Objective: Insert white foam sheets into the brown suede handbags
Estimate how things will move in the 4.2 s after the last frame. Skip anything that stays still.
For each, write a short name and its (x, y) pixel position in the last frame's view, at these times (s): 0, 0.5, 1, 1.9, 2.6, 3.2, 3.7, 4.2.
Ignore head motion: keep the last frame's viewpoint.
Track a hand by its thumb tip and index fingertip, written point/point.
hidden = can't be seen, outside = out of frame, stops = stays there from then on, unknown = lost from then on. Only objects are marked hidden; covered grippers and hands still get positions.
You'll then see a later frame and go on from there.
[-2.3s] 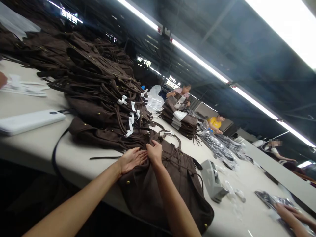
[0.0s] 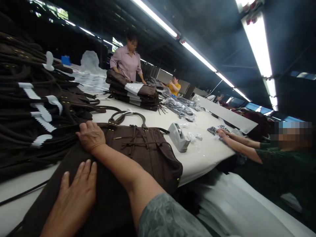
brown suede handbag: (116, 172) (114, 164) (129, 163) (126, 163) (129, 160) (131, 160) (127, 163) (129, 158)
right hand: (76, 132)/(81, 130) (86, 166)/(81, 163) (179, 156)/(176, 157) (153, 146)/(155, 148) (165, 150)/(166, 148) (169, 139)/(169, 142) (165, 138)/(163, 140) (160, 141)/(160, 136)

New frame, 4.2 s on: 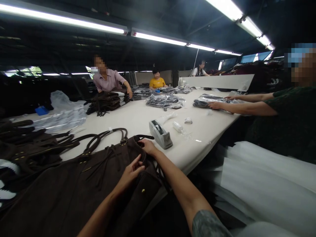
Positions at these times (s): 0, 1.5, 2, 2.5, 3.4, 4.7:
brown suede handbag: (91, 191) (97, 182) (89, 189) (89, 192) (112, 181) (105, 185)
left hand: (145, 166)/(141, 155) (145, 166)/(142, 155) (145, 167)/(144, 154) (140, 148)/(140, 142) (138, 137)/(139, 142) (150, 143)/(143, 148)
right hand: (137, 149)/(135, 144) (137, 144)/(134, 144) (146, 148)/(143, 154) (141, 188)/(150, 168) (144, 188)/(151, 179) (151, 177)/(148, 193)

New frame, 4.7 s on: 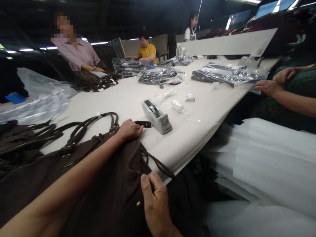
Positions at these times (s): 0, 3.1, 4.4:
brown suede handbag: (84, 188) (85, 194) (23, 214)
left hand: (143, 127)/(137, 134) outside outside
right hand: (143, 175)/(143, 192) (143, 153)/(151, 140) (117, 187)/(114, 177)

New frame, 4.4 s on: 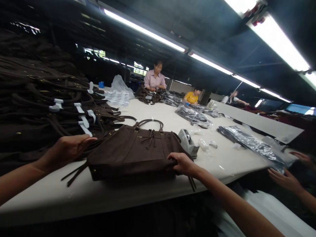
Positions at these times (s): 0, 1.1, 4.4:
brown suede handbag: (138, 153) (148, 144) (134, 150)
left hand: (95, 142)/(86, 148) (127, 140)/(133, 140) unknown
right hand: (167, 170)/(167, 163) (167, 145)/(162, 142) (172, 174)/(168, 161)

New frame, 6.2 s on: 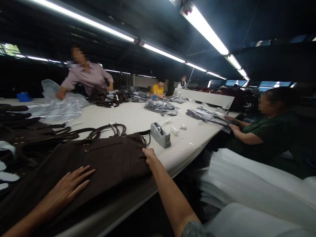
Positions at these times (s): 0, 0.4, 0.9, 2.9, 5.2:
brown suede handbag: (96, 172) (94, 174) (92, 180) (97, 181) (76, 184)
right hand: (141, 148)/(142, 147) (135, 140)/(140, 139) (140, 140)/(140, 135) (131, 146)/(133, 140) (74, 142)/(76, 144)

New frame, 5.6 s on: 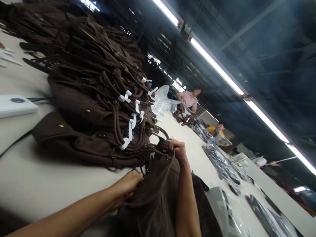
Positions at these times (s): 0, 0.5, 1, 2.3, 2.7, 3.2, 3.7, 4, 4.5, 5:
brown suede handbag: (165, 201) (163, 205) (165, 210) (168, 217) (159, 205) (167, 199) (168, 199) (172, 210) (163, 204) (161, 193)
left hand: (151, 176)/(148, 192) (137, 177)/(140, 173) (122, 171)/(127, 171) (105, 220)/(126, 192) (112, 210)/(134, 197) (142, 188)/(132, 194) (148, 186)/(145, 178) (162, 220)/(161, 193) outside outside
right hand: (173, 149)/(173, 153) (163, 148)/(157, 149) (145, 145)/(143, 149) (149, 142)/(146, 143) (152, 142)/(146, 140) (213, 200)/(217, 195) outside/(215, 228) outside/(202, 215) (199, 228)/(197, 209) (189, 192)/(195, 182)

